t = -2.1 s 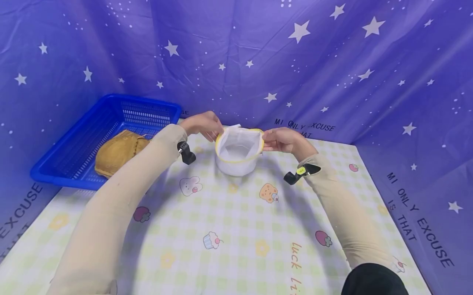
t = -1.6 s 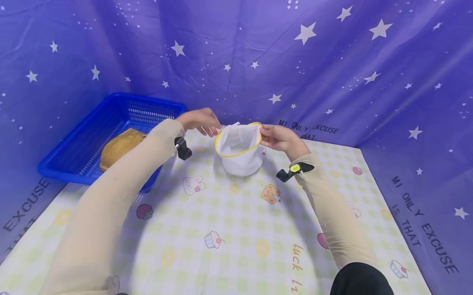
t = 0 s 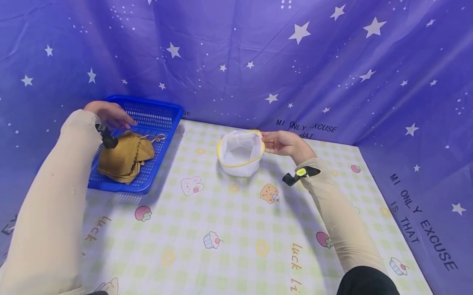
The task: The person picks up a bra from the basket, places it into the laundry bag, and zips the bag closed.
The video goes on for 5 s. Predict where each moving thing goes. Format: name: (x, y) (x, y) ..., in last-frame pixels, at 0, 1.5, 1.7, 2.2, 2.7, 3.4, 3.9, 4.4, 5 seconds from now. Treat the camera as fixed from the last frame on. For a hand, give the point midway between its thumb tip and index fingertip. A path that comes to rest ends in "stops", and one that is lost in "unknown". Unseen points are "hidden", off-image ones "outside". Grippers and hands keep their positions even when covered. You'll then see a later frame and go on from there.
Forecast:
mustard yellow bra: (126, 157) (128, 157) (129, 158) (133, 152) (149, 136) (159, 129) (158, 123) (163, 111) (173, 91)
left hand: (140, 127) (127, 141) (128, 143) (139, 141) (151, 122) (157, 117) (160, 109) (165, 99) (173, 78)

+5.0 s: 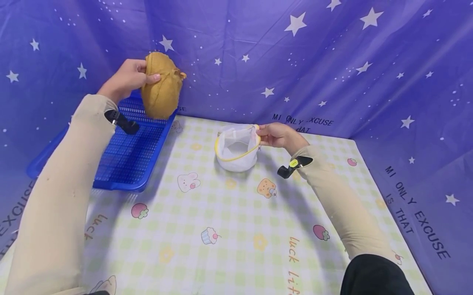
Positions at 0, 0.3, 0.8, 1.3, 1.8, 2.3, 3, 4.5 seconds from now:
mustard yellow bra: (162, 86) (176, 80) (190, 73) (199, 76) (211, 87) (229, 102) (228, 118) (213, 130)
left hand: (166, 73) (175, 64) (189, 57) (198, 62) (211, 73) (231, 89) (235, 107) (225, 124)
right hand: (260, 131) (260, 130) (260, 129) (260, 128) (258, 126) (257, 125) (259, 124) (256, 121)

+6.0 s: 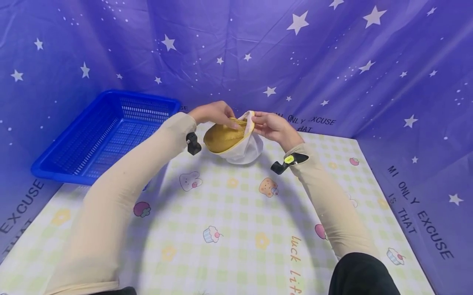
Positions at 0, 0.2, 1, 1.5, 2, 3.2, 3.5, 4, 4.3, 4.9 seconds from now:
mustard yellow bra: (223, 137) (226, 135) (226, 122) (227, 125) (228, 129) (228, 132) (229, 133) (233, 133) stops
left hand: (242, 126) (233, 126) (236, 111) (240, 116) (241, 117) (244, 123) (245, 127) (238, 121) (222, 121) (220, 125)

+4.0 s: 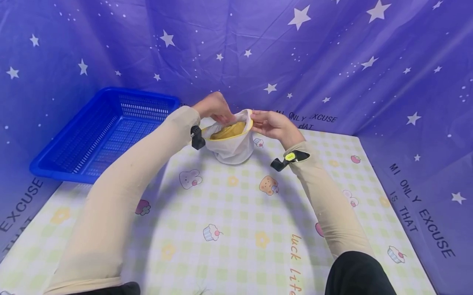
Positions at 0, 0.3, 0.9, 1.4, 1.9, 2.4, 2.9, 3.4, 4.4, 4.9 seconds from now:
left hand: (238, 119) (222, 118) (219, 123) (223, 105) (220, 110) (215, 110) (206, 110) (210, 113) (212, 96) (219, 85)
right hand: (256, 113) (257, 114) (263, 115) (265, 111) (263, 114) stops

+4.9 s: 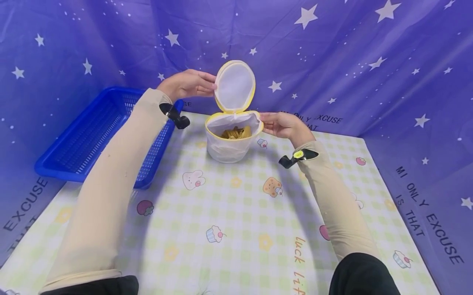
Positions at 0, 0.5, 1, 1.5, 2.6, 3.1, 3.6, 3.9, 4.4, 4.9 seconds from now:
left hand: (224, 84) (225, 102) (223, 107) (227, 111) (228, 104) (230, 106) (231, 106) (231, 107) (235, 108) (236, 109)
right hand: (265, 116) (267, 114) (266, 113) (268, 104) (260, 111) (261, 114) (260, 113) (259, 113) (252, 107) (251, 110)

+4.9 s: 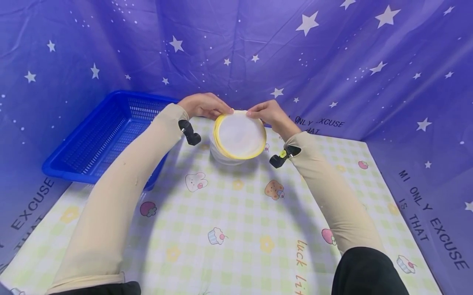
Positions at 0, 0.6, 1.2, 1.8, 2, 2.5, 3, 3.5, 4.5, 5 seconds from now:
left hand: (238, 112) (236, 107) (238, 114) (237, 108) (237, 107) (236, 106) (235, 107) (233, 105) (230, 103) (235, 104)
right hand: (253, 113) (253, 113) (254, 113) (254, 113) (254, 113) (256, 112) (256, 112) (260, 112) (267, 115) (262, 111)

